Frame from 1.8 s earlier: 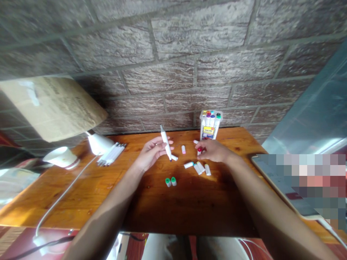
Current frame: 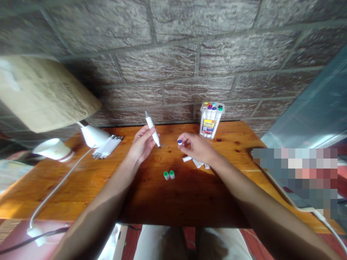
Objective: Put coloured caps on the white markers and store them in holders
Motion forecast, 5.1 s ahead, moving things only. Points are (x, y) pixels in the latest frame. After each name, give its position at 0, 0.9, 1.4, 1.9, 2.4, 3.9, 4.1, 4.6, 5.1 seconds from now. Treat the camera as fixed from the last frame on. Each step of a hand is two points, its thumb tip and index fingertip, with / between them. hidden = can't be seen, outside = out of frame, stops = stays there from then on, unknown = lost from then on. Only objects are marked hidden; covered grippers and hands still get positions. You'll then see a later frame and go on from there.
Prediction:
white dual-tip marker: (153, 130) (146, 127) (149, 128) (154, 129) (154, 130) (163, 135) (164, 136) (166, 138) (170, 142)
white cap with blue end: (180, 144) (177, 153) stops
white cap with green end: (166, 175) (167, 172) (188, 136) (189, 144) stops
white cap with green end: (172, 174) (172, 170) (191, 138) (192, 147) stops
white marker cap: (203, 149) (203, 149) (203, 149) (203, 149) (203, 149) (187, 145) (185, 149) (185, 152) hidden
left hand: (157, 129)/(153, 127) (148, 124)/(146, 125) (152, 126)/(150, 126) (156, 130)/(155, 127) (157, 129)/(155, 127) (165, 136)/(164, 134) (168, 139)/(167, 134) (170, 142)/(168, 137) (173, 147)/(172, 141)
right hand: (180, 146)/(178, 144) (165, 177)/(162, 176) (189, 134)/(190, 132) (190, 141)/(189, 144) (195, 134)/(196, 138) (187, 148)/(182, 145) (187, 150)/(181, 147) (187, 154)/(181, 152) (175, 148)/(173, 141)

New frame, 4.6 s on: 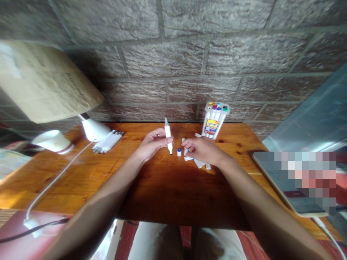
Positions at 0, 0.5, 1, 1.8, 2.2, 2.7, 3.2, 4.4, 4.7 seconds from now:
white dual-tip marker: (169, 136) (172, 140) (176, 145) (197, 130) (196, 136) (207, 115) (199, 130) (192, 135) (193, 134)
white cap with blue end: (179, 152) (179, 152) (179, 152) (179, 147) (166, 132) (163, 133) (164, 135) (165, 137) (163, 134)
left hand: (172, 140)/(170, 135) (175, 145)/(175, 139) (178, 154)/(177, 145) (182, 149)/(183, 143) (164, 128)/(164, 128) (163, 127)/(163, 131) (165, 127)/(163, 134) (167, 131)/(164, 136) (163, 128)/(163, 134)
right hand: (188, 153)/(183, 151) (178, 146)/(176, 140) (176, 147)/(176, 145) (196, 123)/(193, 121) (192, 131)/(199, 129) (197, 125)/(191, 116) (185, 135)/(183, 133) (178, 140)/(175, 138) (182, 138)/(181, 142)

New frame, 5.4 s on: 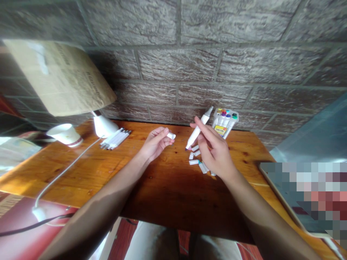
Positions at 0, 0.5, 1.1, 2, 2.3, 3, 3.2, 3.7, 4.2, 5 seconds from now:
white dual-tip marker: (199, 129) (205, 130) (198, 138) (210, 137) (215, 134) (206, 137) (205, 136) (209, 135) stops
left hand: (170, 129)/(167, 135) (173, 133)/(172, 135) (174, 131)/(170, 135) (167, 126)/(166, 127) (171, 131)/(170, 127) (173, 133)/(171, 128) (172, 134)/(172, 127) (173, 134)/(173, 128) (175, 135)/(175, 129) (172, 133)/(171, 133)
right hand: (200, 139)/(194, 118) (196, 135)/(209, 130) (190, 143)/(189, 136) (198, 137)/(203, 136) (206, 130)/(207, 132) (194, 136)/(194, 135) (193, 135)/(195, 134) (199, 131)/(201, 132) (195, 133)/(199, 135) (207, 124)/(207, 129)

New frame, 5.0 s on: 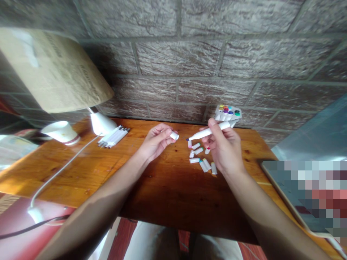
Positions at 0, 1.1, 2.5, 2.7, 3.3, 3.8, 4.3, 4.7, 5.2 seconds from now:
white dual-tip marker: (209, 131) (212, 130) (209, 132) (208, 133) (206, 140) (204, 140) (189, 152) stops
white cap with blue end: (174, 136) (173, 130) (184, 139) (184, 139) (184, 140) (186, 141) (179, 132) (181, 135) (181, 135)
left hand: (172, 131)/(171, 130) (173, 131)/(169, 125) (187, 147)/(186, 131) (187, 147)/(185, 130) (186, 147)/(185, 132) (186, 148)/(186, 134) (180, 139)/(176, 125) (183, 142)/(178, 130) (183, 143)/(178, 130)
right hand: (210, 121)/(209, 126) (205, 124)/(206, 125) (209, 122)/(207, 124) (211, 125)/(207, 124) (199, 137)/(197, 139) (196, 140)/(193, 145) (182, 150)/(181, 154) stops

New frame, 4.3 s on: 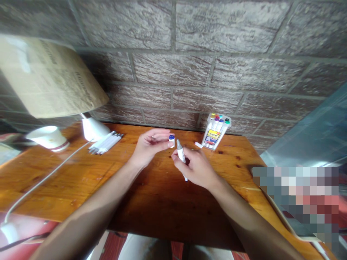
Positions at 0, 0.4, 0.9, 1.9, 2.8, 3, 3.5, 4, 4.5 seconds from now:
white dual-tip marker: (182, 159) (180, 158) (181, 158) (202, 139) (200, 136) (195, 137) (192, 139) (190, 139) (189, 141)
white cap with blue end: (172, 139) (174, 142) (174, 142) (172, 141) (173, 140) (173, 140) (173, 144) (173, 145) (173, 147)
left hand: (173, 146)/(169, 132) (176, 149)/(172, 137) (176, 150)/(171, 137) (174, 145)/(167, 139) (175, 144)/(170, 138) (175, 145)/(170, 139) (178, 146)/(179, 142) (178, 148)/(179, 147) (179, 149)/(181, 148)
right hand: (176, 157)/(174, 160) (174, 158)/(174, 160) (173, 157)/(175, 160) (199, 130)/(201, 135) (198, 131)/(198, 133) (192, 134)/(191, 133) (187, 139)/(185, 135) (186, 141)/(186, 134) (187, 140)/(185, 139)

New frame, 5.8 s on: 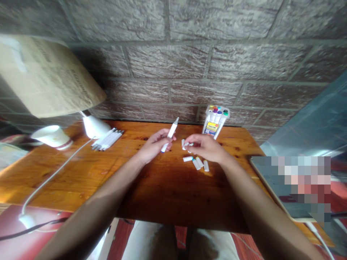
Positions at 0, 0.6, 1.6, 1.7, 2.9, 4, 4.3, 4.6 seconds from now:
white dual-tip marker: (171, 134) (176, 140) (175, 142) (175, 142) (176, 141) (170, 138) stops
white marker cap: (188, 144) (194, 127) (185, 137) (184, 137) (185, 137) (182, 151) stops
left hand: (175, 140)/(174, 134) (179, 142)/(182, 145) (181, 144)/(180, 147) (181, 145)/(181, 145) (180, 144)/(181, 143) (176, 138)/(175, 140) stops
right hand: (185, 149)/(184, 147) (195, 127)/(194, 123) (183, 141)/(182, 135) (186, 136)/(182, 134) (186, 142)/(181, 134) (183, 152)/(180, 154) (183, 153)/(179, 152) (187, 143)/(185, 143)

